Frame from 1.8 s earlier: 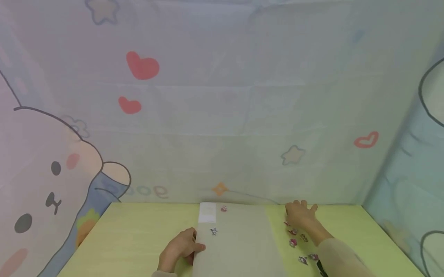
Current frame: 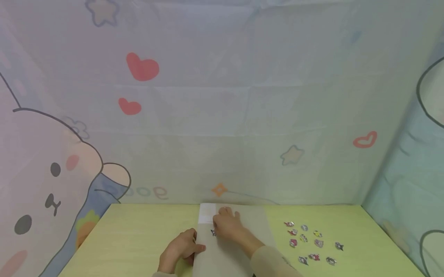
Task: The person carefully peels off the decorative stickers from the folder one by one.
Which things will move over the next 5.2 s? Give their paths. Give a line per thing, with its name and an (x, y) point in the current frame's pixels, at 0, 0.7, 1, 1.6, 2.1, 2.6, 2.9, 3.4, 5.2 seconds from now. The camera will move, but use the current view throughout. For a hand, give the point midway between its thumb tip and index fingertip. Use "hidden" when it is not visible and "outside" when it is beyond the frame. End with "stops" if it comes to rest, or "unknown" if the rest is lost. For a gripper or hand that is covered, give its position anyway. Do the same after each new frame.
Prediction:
purple cartoon sticker: (213, 232) (213, 232) (212, 231) (213, 232) (213, 232) (213, 224) (227, 211) (269, 211) (314, 273)
right hand: (224, 223) (223, 223) (224, 220) (223, 223) (222, 223) (224, 217) (235, 204) (274, 204) (315, 257)

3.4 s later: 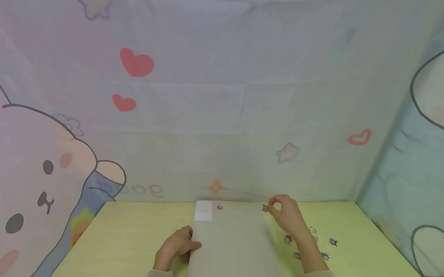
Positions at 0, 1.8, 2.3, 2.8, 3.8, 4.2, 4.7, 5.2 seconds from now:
purple cartoon sticker: (265, 209) (308, 268) stops
right hand: (270, 201) (309, 253) (308, 249) (287, 231) (231, 202) (227, 201) stops

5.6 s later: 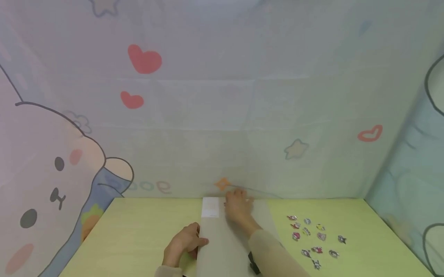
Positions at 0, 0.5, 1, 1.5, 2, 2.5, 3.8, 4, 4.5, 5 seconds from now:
pink cartoon sticker: (225, 204) (225, 205) (232, 206) (250, 219) (279, 233) (318, 246) (328, 266) (328, 265) hidden hidden
right hand: (232, 197) (231, 200) (238, 200) (254, 210) (283, 224) (319, 234) (328, 250) (326, 247) (318, 246) (289, 227)

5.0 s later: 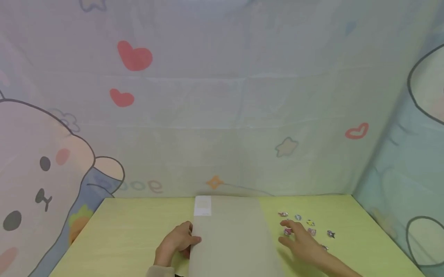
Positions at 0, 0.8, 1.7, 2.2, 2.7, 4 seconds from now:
translucent white folder: (232, 238) (233, 237) (236, 234) (237, 227) (230, 219) (235, 207)
left hand: (206, 229) (205, 229) (206, 227) (223, 220) (229, 207) (234, 191)
right hand: (281, 224) (275, 216) (266, 219) (255, 204) (236, 201) (226, 210)

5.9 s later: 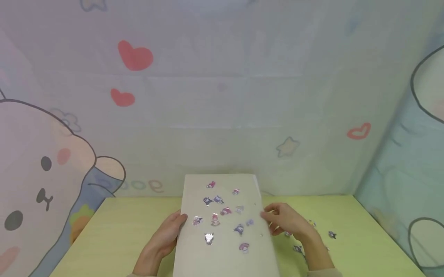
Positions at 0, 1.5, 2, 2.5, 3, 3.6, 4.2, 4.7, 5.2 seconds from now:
translucent white folder: (224, 226) (223, 240) stops
pale lilac cartoon sticker: (239, 209) (239, 209) (239, 209) (239, 209) (239, 209) (238, 221) (237, 233) (236, 232) (226, 228)
left hand: (200, 206) (192, 231) (199, 218) (224, 214) (240, 219) (242, 224) (241, 224) (240, 222) (230, 219)
right hand: (263, 206) (260, 224) stops

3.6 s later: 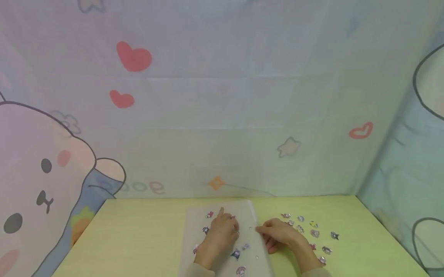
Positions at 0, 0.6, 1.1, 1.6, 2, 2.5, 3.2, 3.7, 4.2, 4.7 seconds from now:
pale lilac cartoon sticker: (235, 232) (237, 234) (237, 233) (225, 229) (202, 230) (168, 233) (162, 239) stops
left hand: (243, 225) (242, 225) (240, 223) (231, 220) (209, 219) (178, 224) (172, 229) (174, 227) (184, 226) (212, 228)

